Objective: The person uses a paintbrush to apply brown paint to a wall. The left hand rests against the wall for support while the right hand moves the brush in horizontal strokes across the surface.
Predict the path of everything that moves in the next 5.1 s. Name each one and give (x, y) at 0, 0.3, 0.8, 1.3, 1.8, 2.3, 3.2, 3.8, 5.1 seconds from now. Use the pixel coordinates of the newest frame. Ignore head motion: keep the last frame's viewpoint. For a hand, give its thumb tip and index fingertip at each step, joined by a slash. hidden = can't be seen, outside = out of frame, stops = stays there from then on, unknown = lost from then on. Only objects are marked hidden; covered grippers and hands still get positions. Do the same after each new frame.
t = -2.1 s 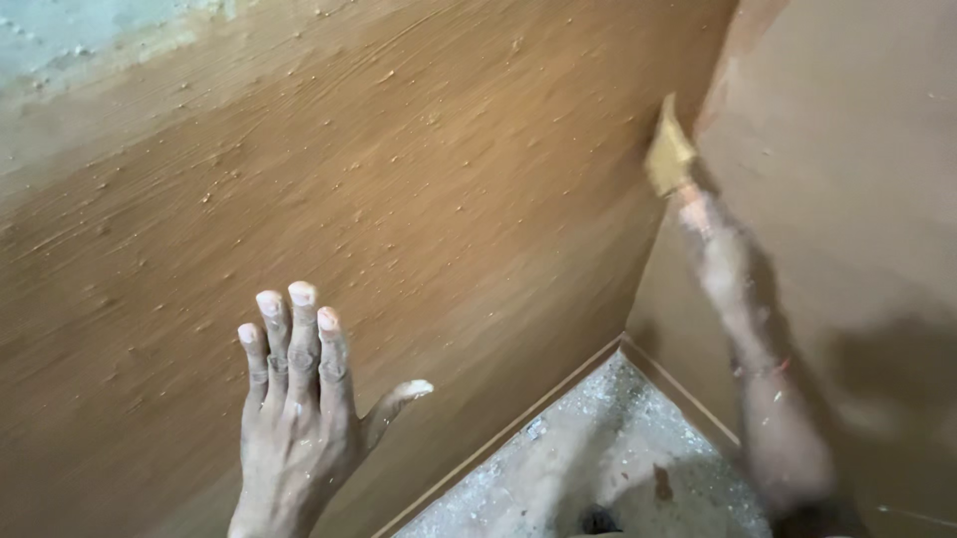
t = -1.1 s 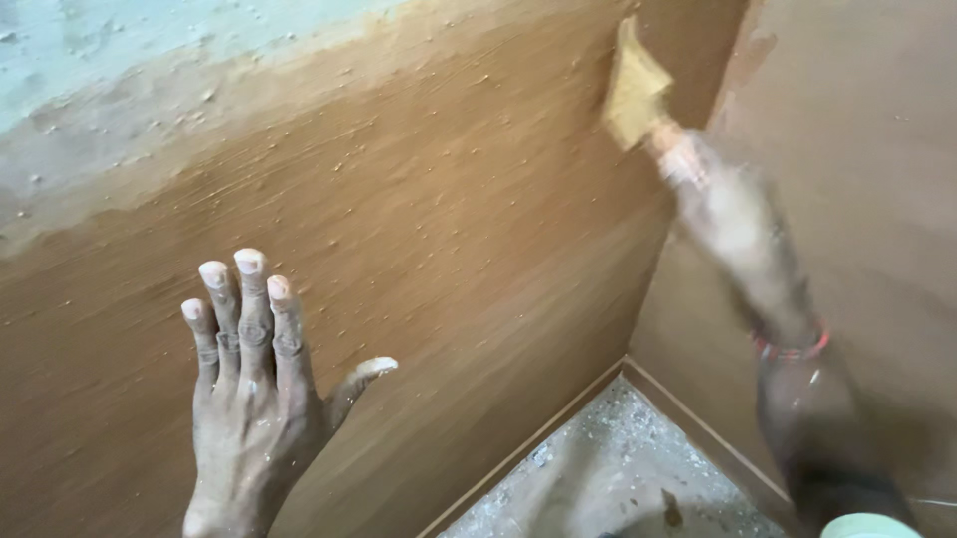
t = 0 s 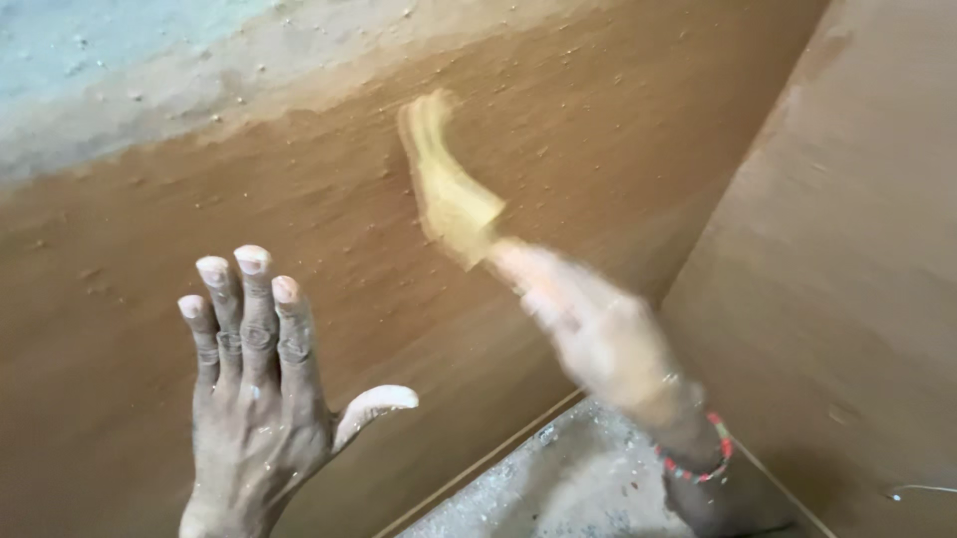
wide paintbrush with orange handle: (467, 224) (497, 240) (734, 164) (356, 267) (313, 372) (627, 231) (684, 241) (359, 481) (453, 380)
left hand: (409, 393)/(275, 282) (384, 382)/(254, 298) (334, 396)/(201, 315) outside outside outside/(14, 500) outside/(99, 460) outside/(48, 472) outside
right hand: (534, 301)/(509, 258) (558, 310)/(545, 271) (750, 249)/(766, 231) (412, 362)/(412, 314) (374, 457)/(367, 403) (654, 304)/(660, 270) (692, 302)/(700, 282) (429, 517)/(403, 480) (468, 465)/(490, 432)

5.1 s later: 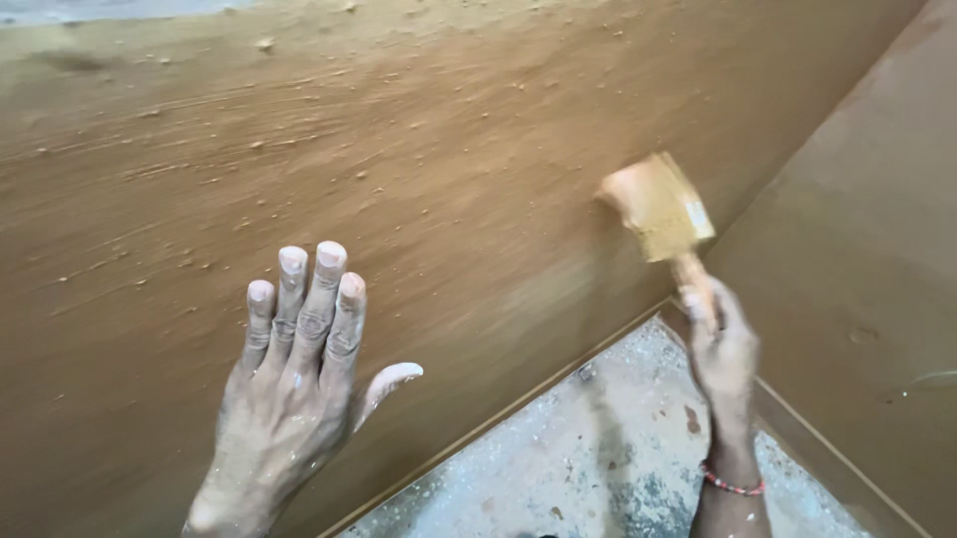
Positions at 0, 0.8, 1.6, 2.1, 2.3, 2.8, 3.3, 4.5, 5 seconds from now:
wide paintbrush with orange handle: (674, 232) (570, 226) (493, 259) (756, 92) (659, 71) (515, 139) (614, 146) (448, 311) (642, 238)
left hand: (413, 373)/(345, 274) (409, 359)/(335, 267) (421, 348)/(363, 255) (418, 328)/(362, 232) (415, 321)/(358, 224) (391, 317)/(323, 226) (370, 354)/(287, 249) (400, 350)/(340, 245) (386, 357)/(326, 258)
right hand: (693, 293)/(703, 273) (623, 280)/(614, 253) (571, 292)/(556, 258) (765, 150)/(781, 143) (684, 144)/(694, 118) (576, 202)/(576, 168) (623, 224)/(642, 195) (502, 352)/(503, 323) (642, 286)/(654, 273)

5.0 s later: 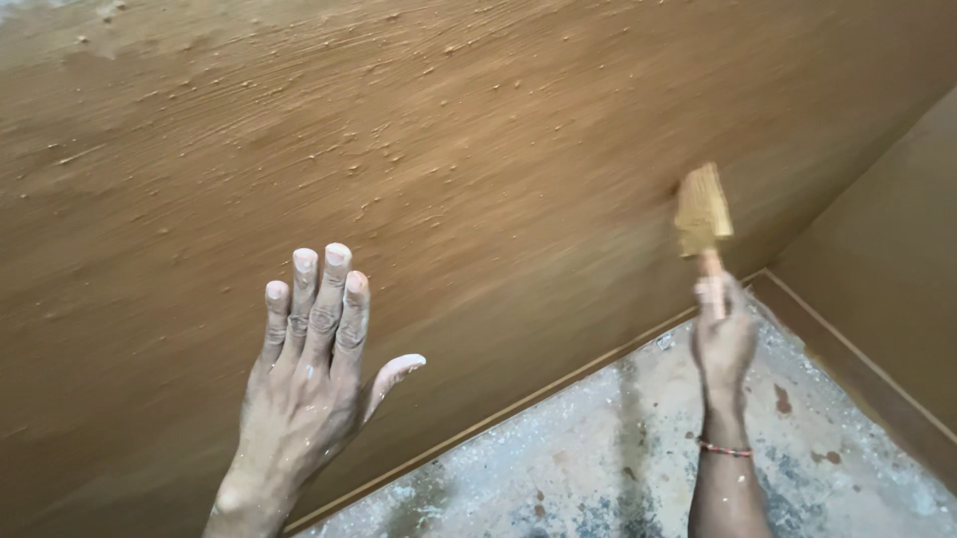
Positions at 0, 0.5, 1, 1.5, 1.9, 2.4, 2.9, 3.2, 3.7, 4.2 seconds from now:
wide paintbrush with orange handle: (706, 233) (453, 370) (625, 280) (539, 293) (573, 267) (579, 243) (439, 298) (466, 239) (540, 154) (392, 241)
left hand: (416, 365)/(348, 274) (382, 370)/(305, 280) (345, 392)/(246, 307) (315, 398)/(199, 320) (294, 418)/(189, 328) (291, 399)/(158, 326) (293, 435)/(137, 358) (282, 436)/(126, 374) (228, 434)/(53, 371) (130, 489)/outside
right hand: (703, 287)/(719, 272) (508, 400)/(501, 371) (623, 341)/(633, 311) (562, 353)/(557, 323) (576, 345)/(594, 316) (602, 317)/(617, 290) (496, 374)/(493, 334) (518, 310)/(524, 268) (563, 244)/(590, 221) (436, 327)/(448, 291)

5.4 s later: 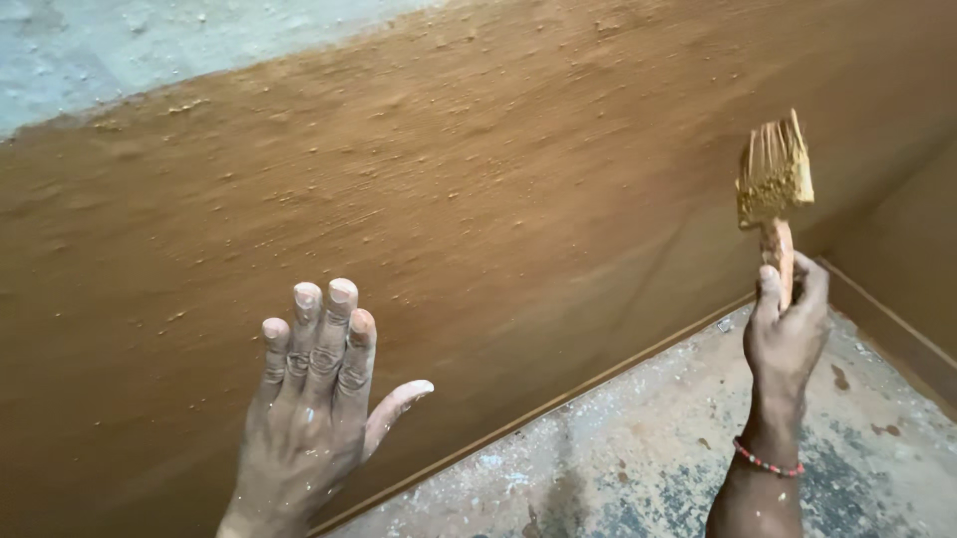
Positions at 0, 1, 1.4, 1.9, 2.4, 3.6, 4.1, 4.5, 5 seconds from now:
wide paintbrush with orange handle: (775, 203) (712, 254) (458, 380) (650, 303) (342, 457) (483, 303) (541, 264) (333, 327) (472, 225)
left hand: (426, 394)/(352, 315) (467, 388)/(412, 299) (422, 392)/(346, 305) (309, 433)/(186, 352) (306, 459)/(178, 383) (345, 441)/(239, 362) (319, 446)/(191, 372) (196, 447)/(2, 377) (147, 453)/outside
right hand: (766, 267)/(788, 258) (712, 314)/(728, 302) (508, 422)/(501, 394) (639, 359)/(651, 345) (395, 496)/(392, 460) (512, 356)/(511, 327) (551, 335)/(563, 311) (386, 391)/(381, 356) (480, 317)/(511, 290)

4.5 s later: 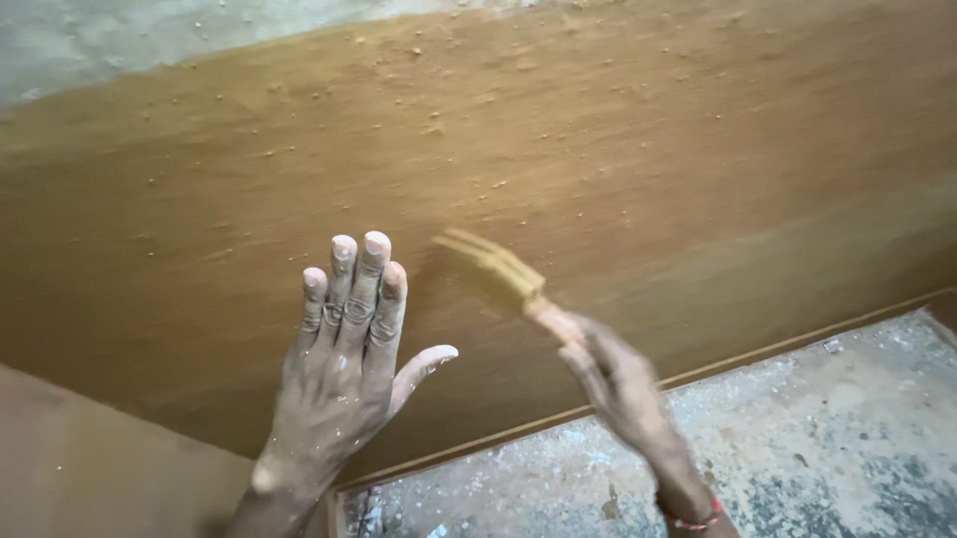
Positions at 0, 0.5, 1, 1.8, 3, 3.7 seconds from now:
wide paintbrush with orange handle: (522, 287) (673, 208) (661, 171) (466, 246) (703, 223) (470, 390)
left hand: (454, 356)/(388, 264) (416, 354)/(336, 260) (422, 344)/(338, 257) (471, 358)/(398, 253) (491, 376)/(439, 291) (476, 408)/(409, 336)
right hand: (566, 351)/(559, 320) (672, 296)/(701, 275) (689, 247)/(696, 211) (538, 311)/(534, 270) (714, 291)/(727, 264) (530, 446)/(523, 413)

